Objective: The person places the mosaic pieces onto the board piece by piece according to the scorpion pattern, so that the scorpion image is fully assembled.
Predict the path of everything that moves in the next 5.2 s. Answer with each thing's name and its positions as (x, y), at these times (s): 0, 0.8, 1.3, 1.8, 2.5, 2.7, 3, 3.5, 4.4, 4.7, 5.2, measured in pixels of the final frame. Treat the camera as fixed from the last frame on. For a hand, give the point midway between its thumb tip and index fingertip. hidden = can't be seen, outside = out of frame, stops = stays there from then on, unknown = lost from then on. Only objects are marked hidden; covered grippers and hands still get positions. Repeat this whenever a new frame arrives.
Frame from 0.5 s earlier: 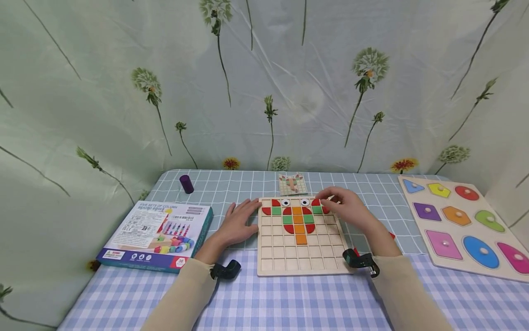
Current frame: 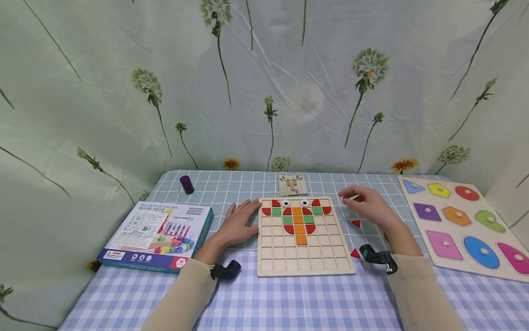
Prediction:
red triangle mosaic piece: (357, 222) (357, 222) (355, 220) (354, 218) (353, 217) (353, 216) (351, 214) (347, 213) (348, 218) stops
right hand: (340, 200) (352, 224) (353, 224) (351, 222) (350, 220) (350, 219) (348, 218) (345, 217) (362, 224) (377, 231) (384, 235)

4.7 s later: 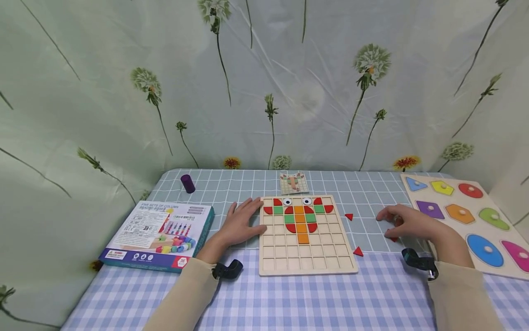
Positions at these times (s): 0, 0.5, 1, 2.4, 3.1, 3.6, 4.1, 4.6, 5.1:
red quarter-circle mosaic piece: (393, 237) (390, 230) (378, 222) (327, 225) (310, 241) (306, 248) stops
right hand: (379, 230) (386, 234) (375, 228) (321, 225) (306, 240) (301, 249) (301, 251) (308, 239) (335, 218)

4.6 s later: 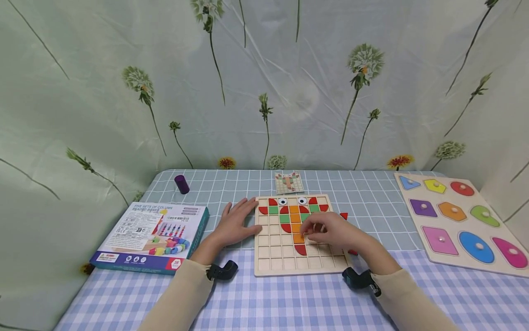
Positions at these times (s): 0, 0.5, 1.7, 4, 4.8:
red triangle mosaic piece: (345, 215) hidden (345, 217) (312, 251) (312, 251)
right hand: (303, 238) (330, 218) (342, 220) (308, 250) (310, 246)

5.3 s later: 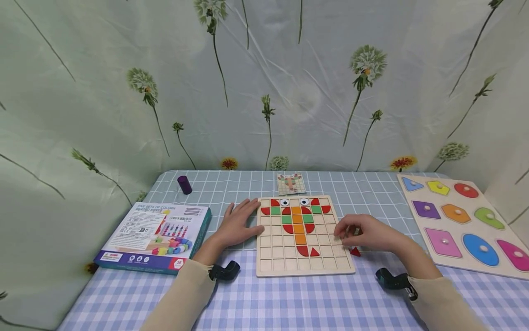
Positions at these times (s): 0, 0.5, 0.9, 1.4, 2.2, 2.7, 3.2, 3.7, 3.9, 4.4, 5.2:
red triangle mosaic piece: (355, 252) (355, 252) (354, 252) (355, 249) (343, 248) (340, 261) (340, 261) (338, 259) (334, 257) (321, 260) (318, 262)
right hand: (337, 240) (352, 251) (353, 254) (353, 251) (337, 249) (327, 257) (335, 263) (335, 261) (332, 259) (320, 259) (317, 262)

